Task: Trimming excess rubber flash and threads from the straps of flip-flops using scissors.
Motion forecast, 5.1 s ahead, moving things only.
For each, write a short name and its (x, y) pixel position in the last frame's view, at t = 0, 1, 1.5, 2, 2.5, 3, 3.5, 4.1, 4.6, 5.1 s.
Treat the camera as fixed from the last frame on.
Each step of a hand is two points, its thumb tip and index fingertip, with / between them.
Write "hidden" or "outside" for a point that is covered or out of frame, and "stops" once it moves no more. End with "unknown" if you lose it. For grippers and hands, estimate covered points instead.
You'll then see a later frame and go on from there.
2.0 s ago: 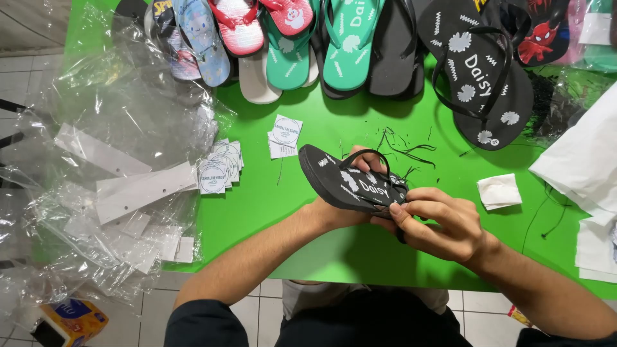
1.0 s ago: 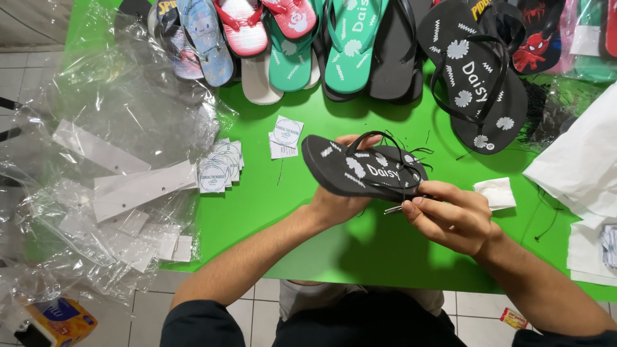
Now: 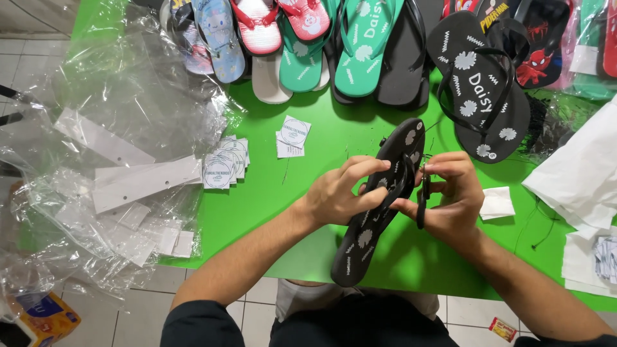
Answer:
black Daisy flip-flop: (382, 200) (341, 154) (352, 173) (374, 186) (387, 180) (378, 180) (376, 180) (336, 193) (339, 187) (344, 156)
small black-handled scissors: (423, 193) (426, 184) (417, 190) (428, 181) (438, 172) (429, 178) (427, 179) (416, 195) (423, 203) (417, 202)
left hand: (365, 186)/(383, 191) (333, 139)/(329, 138) (353, 159)/(332, 156) (368, 168)/(357, 168) (360, 154)/(339, 133) (370, 151)/(348, 124) (363, 147)/(357, 145) (348, 167)/(366, 157) (340, 131)/(371, 156) (380, 214)/(364, 124)
right hand: (394, 201)/(432, 170) (403, 179)/(434, 161) (392, 197)/(420, 169) (403, 188)/(429, 162) (418, 171)/(439, 153) (403, 190)/(428, 159) (405, 186)/(426, 160) (401, 184)/(411, 184) (408, 198)/(433, 193) (398, 199)/(419, 192)

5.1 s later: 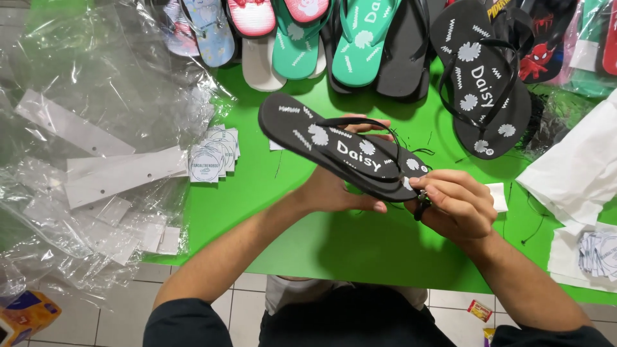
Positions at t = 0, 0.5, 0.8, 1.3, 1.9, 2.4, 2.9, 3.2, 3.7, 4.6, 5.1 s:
small black-handled scissors: (421, 200) (407, 200) (407, 201) (404, 203) (405, 203) (406, 200) (406, 197) (410, 197) (411, 197) (408, 196) (410, 201)
left hand: (382, 212)/(368, 116) (386, 200)/(353, 112) (390, 202)/(366, 118) (395, 204)/(374, 126) (394, 206)/(365, 125) (393, 205)/(372, 130) (395, 202)/(372, 129) (395, 199)/(367, 126) (390, 195)/(350, 105) (390, 200)/(352, 109) (389, 202)/(361, 113)
right hand: (401, 196)/(424, 191) (403, 188)/(402, 188) (403, 190)/(403, 191) (403, 192)/(403, 197) (403, 191)/(406, 199) (404, 191)/(407, 197) (406, 188)/(409, 195) (410, 189)/(411, 194) (411, 188)/(413, 198) (405, 186)/(410, 198) (406, 191)/(411, 198)

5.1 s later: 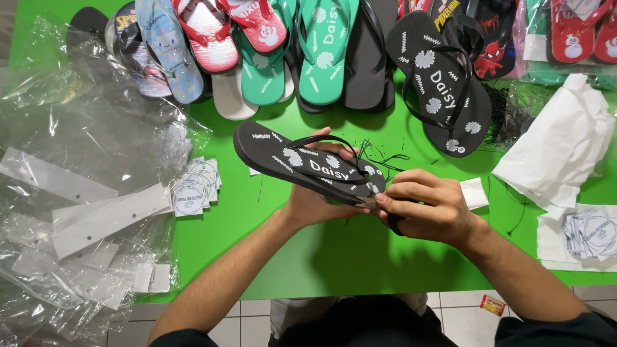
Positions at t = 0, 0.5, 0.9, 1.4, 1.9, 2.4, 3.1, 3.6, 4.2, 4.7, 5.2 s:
left hand: (366, 213)/(327, 131) (366, 213)/(331, 134) (364, 213)/(331, 134) (363, 212)/(331, 136) (364, 212)/(332, 137) (365, 214)/(332, 139) (367, 213)/(336, 142) stops

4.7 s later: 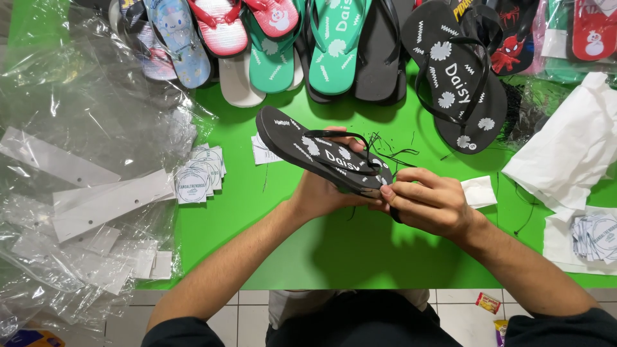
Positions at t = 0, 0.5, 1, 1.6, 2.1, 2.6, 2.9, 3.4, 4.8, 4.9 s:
small black-handled scissors: (388, 201) (388, 201) (388, 202) (388, 201) (387, 201) (388, 200) (388, 200) (388, 201) (408, 206) (409, 204)
left hand: (377, 202)/(346, 135) (377, 200)/(346, 135) (377, 201)/(347, 137) (376, 200)/(348, 138) (378, 200)/(351, 141) (381, 201)/(353, 143) (380, 202)/(352, 142) (382, 201)/(354, 140) (368, 206)/(349, 120) (359, 204)/(345, 114)
right hand: (387, 191)/(391, 200) (387, 192)/(390, 200) (385, 191)/(390, 199) (388, 192)/(391, 201) (385, 190)/(389, 199) (388, 191)/(392, 199) (388, 191)/(392, 199) (388, 190)/(391, 199) (389, 200)/(403, 188) (385, 205)/(404, 185)

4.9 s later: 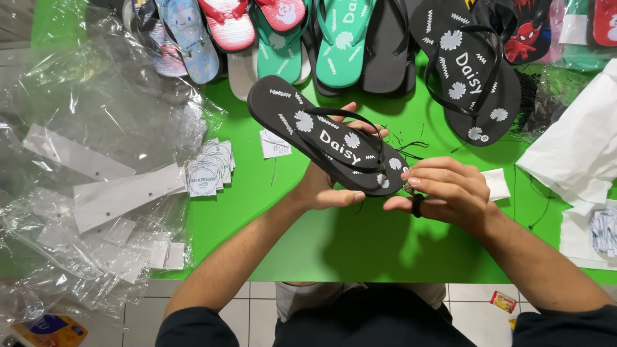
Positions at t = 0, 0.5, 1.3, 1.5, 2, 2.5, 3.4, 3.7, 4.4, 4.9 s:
black Daisy flip-flop: (328, 138) (319, 127) (345, 131) (348, 129) (354, 126) (358, 141) (346, 116) (354, 108) (355, 131) (368, 143)
small black-handled scissors: (415, 196) (430, 165) (419, 162) (419, 158) (412, 161) (409, 162) (442, 149) (411, 176) (402, 183) (417, 174)
left hand: (364, 196)/(350, 106) (333, 179)/(356, 104) (322, 144)/(338, 139) (326, 140)/(345, 138) (332, 145)/(352, 109) (321, 155)/(362, 119) (257, 109)/(330, 113) (354, 155)/(353, 120) (353, 150)/(362, 139) (350, 162)/(366, 139)
right hand: (391, 197)/(409, 176) (406, 159)/(439, 144) (396, 164)/(417, 140) (400, 159)/(416, 138) (397, 165)/(405, 147) (392, 170)/(403, 146) (415, 150)/(449, 123) (388, 183)/(414, 152) (380, 201)/(400, 161) (392, 170)/(413, 153)

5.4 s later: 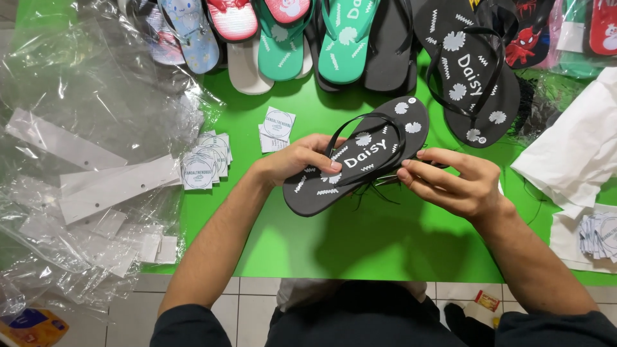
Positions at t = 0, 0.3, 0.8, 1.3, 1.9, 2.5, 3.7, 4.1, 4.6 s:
black Daisy flip-flop: (360, 157) (365, 166) (374, 141) (347, 150) (346, 149) (347, 153) (369, 193) (380, 202) (375, 205)
small black-handled scissors: (424, 166) (417, 173) (430, 167) (410, 181) (452, 187) (410, 195) (424, 212) (431, 218) (431, 222)
left hand: (339, 169)/(353, 161) (338, 154)/(364, 165) (367, 185)/(365, 118) (375, 181)/(354, 110) (368, 184)/(353, 120) (373, 191)/(354, 119) (381, 228)/(376, 159) (385, 213)/(395, 171) (384, 198)/(387, 177)
right hand: (405, 169)/(407, 177) (424, 163)/(418, 165) (416, 156)/(436, 152) (399, 176)/(405, 171) (412, 210)/(448, 164) (397, 183)/(402, 181) (399, 244)/(388, 175) (406, 254)/(393, 185) (414, 272)/(388, 188)

